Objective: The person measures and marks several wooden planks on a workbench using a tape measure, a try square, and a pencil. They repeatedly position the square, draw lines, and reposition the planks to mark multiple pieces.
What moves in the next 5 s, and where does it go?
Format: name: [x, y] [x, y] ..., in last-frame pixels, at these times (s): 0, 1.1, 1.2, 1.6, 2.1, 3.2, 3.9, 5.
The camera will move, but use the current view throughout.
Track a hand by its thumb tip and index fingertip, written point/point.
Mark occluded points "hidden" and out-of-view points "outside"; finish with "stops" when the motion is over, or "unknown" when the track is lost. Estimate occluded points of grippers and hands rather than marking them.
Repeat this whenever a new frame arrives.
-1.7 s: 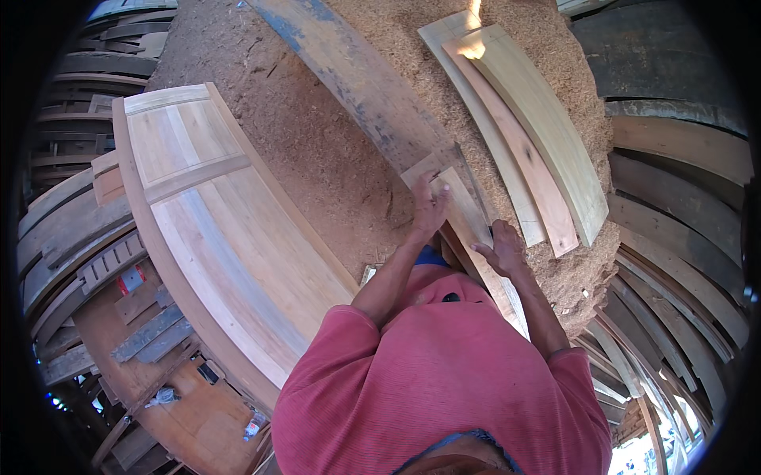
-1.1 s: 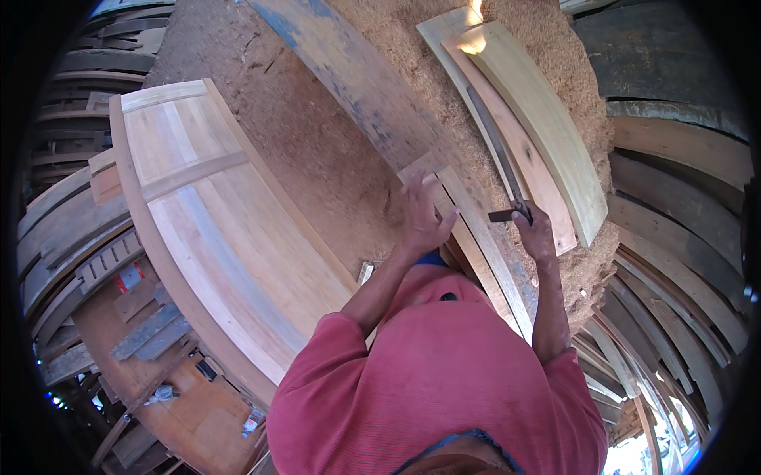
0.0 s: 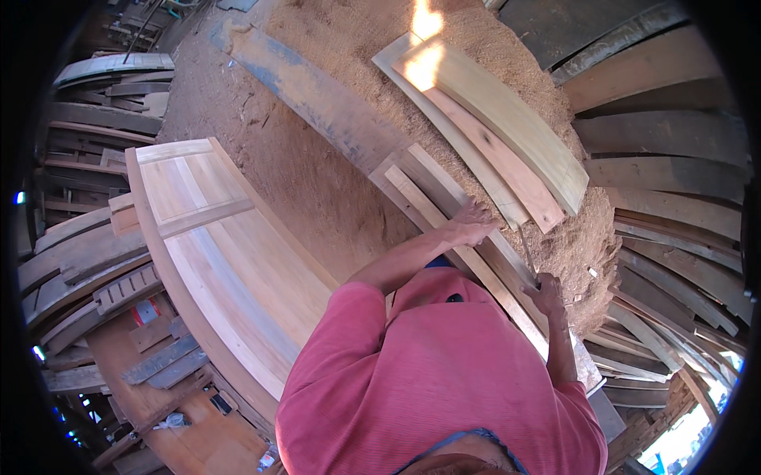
metal try square with black handle: [528, 256] [509, 288] [509, 285] [516, 283] [526, 296] [528, 290] [528, 288] hidden
black pencil: hidden hidden hidden [518, 248] [542, 242] hidden hidden hidden
long pale wooden strip: [482, 221] [481, 248] [482, 247] [481, 249] [483, 247] [486, 241] [486, 241] [484, 254]
long pale wooden strip: [468, 253] [466, 272] [469, 264] [472, 263] [475, 260] [475, 253] [474, 253] [474, 268]
left hand: [480, 240]/[490, 222] [445, 255]/[453, 251] [447, 253]/[460, 245] [444, 249]/[476, 233] [457, 253]/[484, 225] [386, 161]/[391, 156] [386, 163]/[390, 158] [473, 282]/[511, 264]
right hand: [524, 288]/[538, 288] [496, 320]/[505, 318] [497, 319]/[506, 317] [497, 311]/[510, 308] [521, 304]/[528, 310] [510, 317]/[521, 318] [510, 317]/[521, 317] [531, 376]/[526, 367]

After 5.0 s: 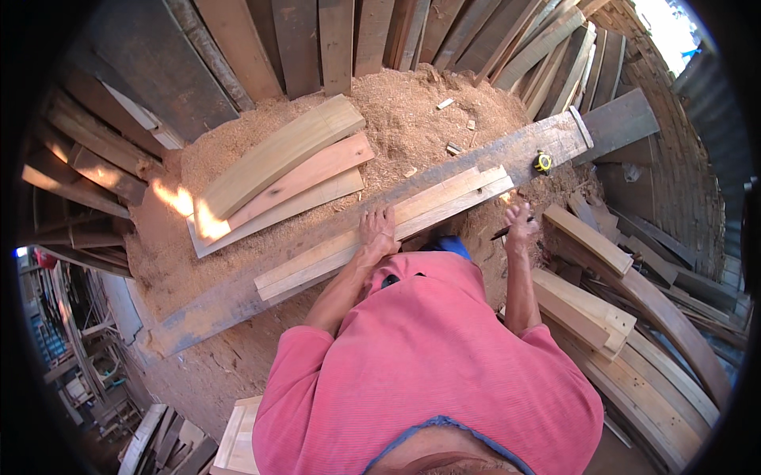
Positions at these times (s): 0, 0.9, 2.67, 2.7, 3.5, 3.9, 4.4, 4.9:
metal try square with black handle: hidden hidden [314, 236] [314, 236] [308, 240] [307, 241] [258, 224] [303, 268]
long pale wooden strip: [371, 227] [375, 225] [328, 248] [328, 248] [328, 248] [328, 248] [320, 252] [327, 238]
long pale wooden strip: [380, 241] [383, 238] [339, 258] [338, 258] [338, 263] [338, 264] [328, 263] [330, 255]
left hand: [396, 244]/[389, 202] [396, 240]/[404, 207] [298, 282]/[283, 281] [298, 282]/[284, 280] [301, 280]/[285, 286] [302, 278]/[282, 284] [295, 283]/[271, 299] [323, 232]/[287, 242]
right hand: [526, 202]/[517, 205] [550, 191]/[542, 198] [331, 254]/[332, 236] [331, 254]/[332, 236] [326, 261]/[328, 244] [327, 258]/[325, 246] [269, 210]/[273, 208] [293, 231]/[294, 229]

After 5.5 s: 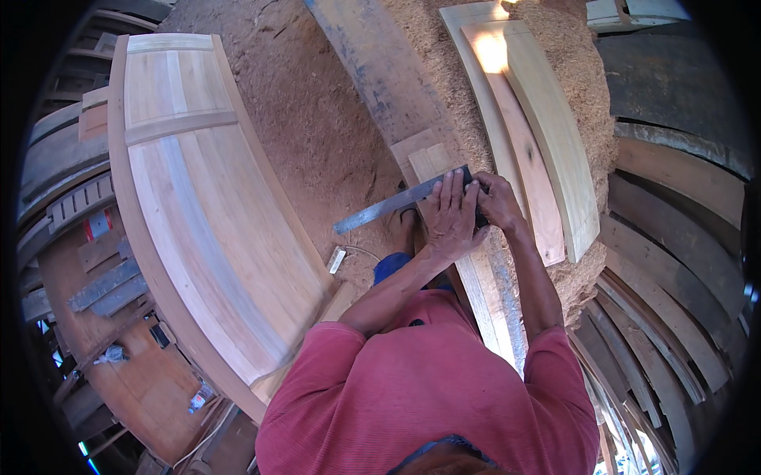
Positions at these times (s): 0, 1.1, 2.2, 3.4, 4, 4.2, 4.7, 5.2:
black pencil: hidden hidden [497, 161] [481, 154] [479, 181] stops
left hand: [484, 227]/[472, 183] [484, 224]/[471, 182] [489, 223]/[486, 199] stops
right hand: [470, 186]/[468, 182] [471, 185]/[467, 182] [496, 153]/[497, 153] [478, 155]/[479, 150] [473, 187]/[472, 187] [473, 187]/[472, 186] [473, 187]/[471, 188] [477, 175]/[482, 174]

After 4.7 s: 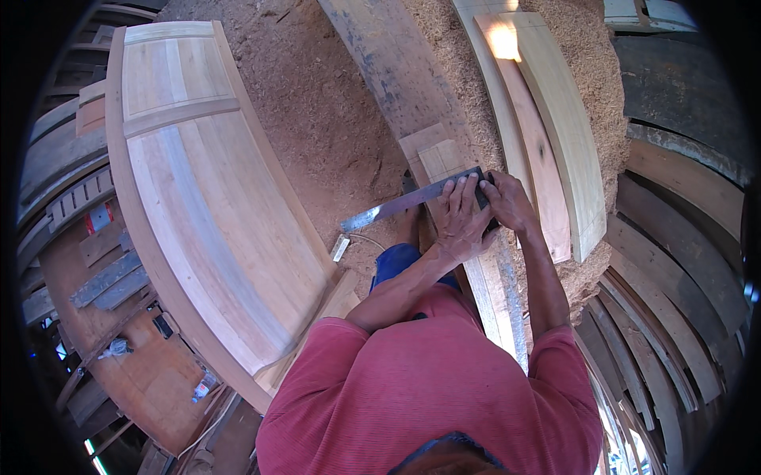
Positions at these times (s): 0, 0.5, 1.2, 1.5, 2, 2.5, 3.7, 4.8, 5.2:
metal try square with black handle: [423, 194] [424, 193] [422, 195] [423, 194] [423, 194] [465, 181] [504, 357] [516, 336] [517, 335]
black pencil: [489, 177] [490, 176] [474, 168] [482, 162] [486, 158] hidden [459, 372] [474, 350] [474, 350]
left hand: [494, 230]/[494, 197] [495, 229]/[497, 198] [495, 227]/[493, 192] [496, 226]/[497, 195] [495, 227]/[495, 197] [476, 273]/[498, 239] [467, 295]/[490, 312] [474, 345]/[492, 355] [474, 345]/[492, 355]
right hand: [483, 184]/[481, 184] [488, 172]/[492, 171] [469, 169]/[470, 162] [474, 164]/[474, 156] [482, 161]/[480, 155] [519, 192]/[510, 199] [474, 366]/[473, 364] [480, 341]/[480, 339] [480, 342]/[479, 340]

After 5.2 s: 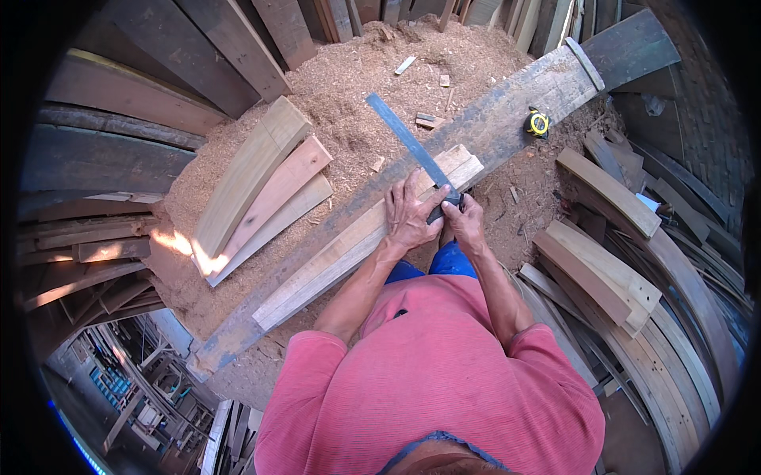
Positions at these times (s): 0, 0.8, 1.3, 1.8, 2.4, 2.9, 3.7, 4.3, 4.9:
metal try square with black handle: [420, 154] [420, 154] [421, 154] [420, 153] [502, 145] [510, 139] [409, 185] [402, 170] [403, 170]
black pencil: [461, 203] [478, 183] [479, 197] [482, 206] [513, 203] [532, 185] [448, 224] [443, 212] [445, 214]
left hand: [439, 219]/[449, 189] [441, 219]/[450, 189] [442, 218]/[450, 189] [440, 218]/[448, 189] [414, 223]/[421, 190] [405, 223]/[418, 193] [402, 205]/[392, 184] [420, 233]/[427, 201] [422, 232]/[429, 205]
right hand: [443, 202]/[444, 201] [480, 188]/[477, 178] [478, 195]/[477, 192] [477, 205]/[480, 205] [514, 187]/[507, 190] [525, 180]/[522, 180] [437, 224]/[435, 226] [431, 214]/[431, 218] [428, 216]/[431, 213]

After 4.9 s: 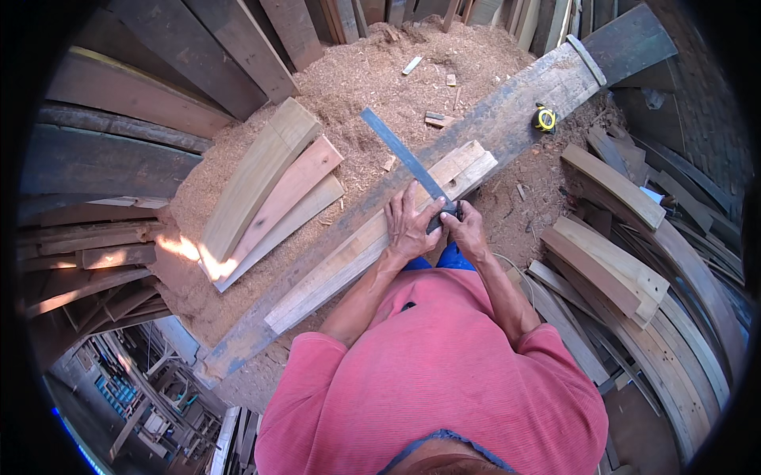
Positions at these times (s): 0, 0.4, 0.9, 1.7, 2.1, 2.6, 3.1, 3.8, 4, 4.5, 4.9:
black pencil: [459, 210] [462, 209] [461, 209] [459, 211] [458, 210] [458, 211] [458, 210] [476, 208] [498, 205] [486, 195] [457, 191]
right hand: [442, 213]/[444, 210] [445, 210]/[447, 208] [445, 211]/[446, 208] [443, 215]/[446, 210] [442, 214]/[445, 211] [442, 214]/[445, 212] [443, 214]/[446, 212] [464, 205]/[462, 203] [496, 190]/[492, 186] [482, 196]/[480, 187] [453, 196]/[450, 180]

